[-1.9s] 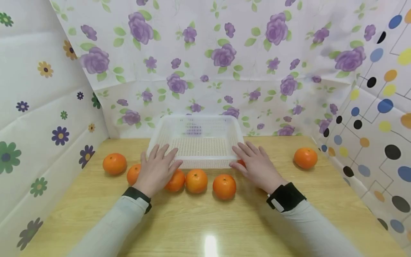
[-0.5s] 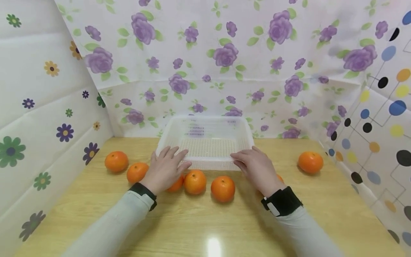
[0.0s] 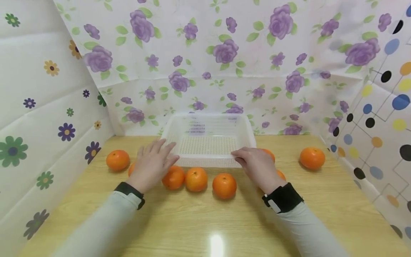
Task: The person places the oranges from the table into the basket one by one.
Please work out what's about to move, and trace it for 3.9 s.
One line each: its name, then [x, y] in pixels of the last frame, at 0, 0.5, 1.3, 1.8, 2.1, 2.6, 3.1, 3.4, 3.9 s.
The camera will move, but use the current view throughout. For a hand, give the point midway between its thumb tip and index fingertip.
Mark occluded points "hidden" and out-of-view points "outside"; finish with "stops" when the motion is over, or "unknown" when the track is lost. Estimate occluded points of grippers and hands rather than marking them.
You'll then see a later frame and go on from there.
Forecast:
orange: [118, 161] [118, 161] [118, 161] [118, 159] [119, 159] [120, 158] [119, 156] [121, 150] [129, 142]
left hand: [174, 149] [137, 143] [118, 153] [120, 155] [123, 155] [124, 155] [124, 153] [125, 148] [132, 139]

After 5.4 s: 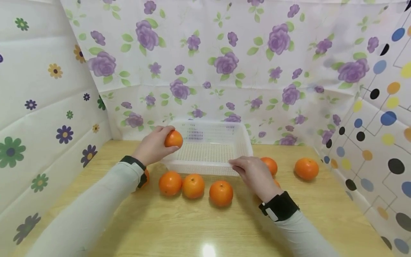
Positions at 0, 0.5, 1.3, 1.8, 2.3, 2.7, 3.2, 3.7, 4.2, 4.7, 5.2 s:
orange: [173, 141] [180, 143] [182, 153] [180, 156] [180, 157] stops
left hand: [175, 138] [182, 142] [185, 151] [183, 155] [184, 156] [185, 157] [187, 154] [185, 145] [177, 139] [167, 147] [161, 153]

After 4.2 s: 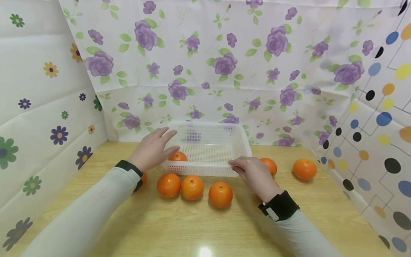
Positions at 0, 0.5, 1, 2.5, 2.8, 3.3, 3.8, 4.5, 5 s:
left hand: [176, 140] [165, 147] [159, 154] [148, 171] [147, 172] [146, 174] stops

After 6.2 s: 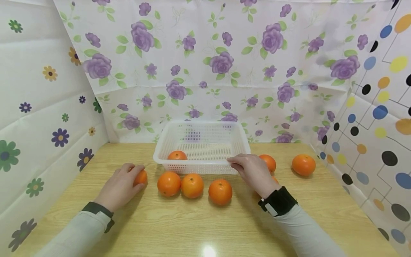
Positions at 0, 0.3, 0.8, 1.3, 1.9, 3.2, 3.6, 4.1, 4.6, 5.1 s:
orange: [136, 178] [137, 178] [137, 174] [136, 166] [141, 153] [175, 140] [184, 140] [192, 142] [197, 146] [198, 150]
left hand: [144, 176] [144, 176] [144, 171] [143, 164] [147, 150] [179, 138] [189, 139] [196, 141] [201, 144] [202, 148]

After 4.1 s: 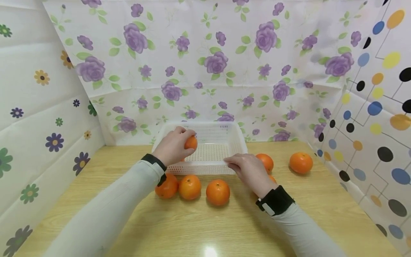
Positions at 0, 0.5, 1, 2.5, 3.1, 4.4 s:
orange: [188, 143] [193, 147] [194, 151] [195, 158] stops
left hand: [192, 142] [198, 145] [198, 149] [199, 156] stops

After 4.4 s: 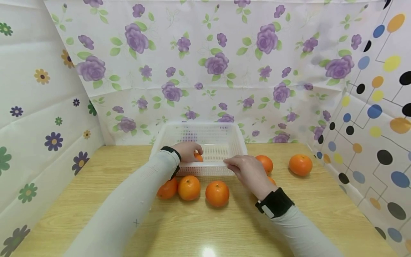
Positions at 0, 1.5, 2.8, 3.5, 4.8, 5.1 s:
left hand: [198, 158] [201, 150] [193, 143] [189, 148] [180, 170] [180, 174]

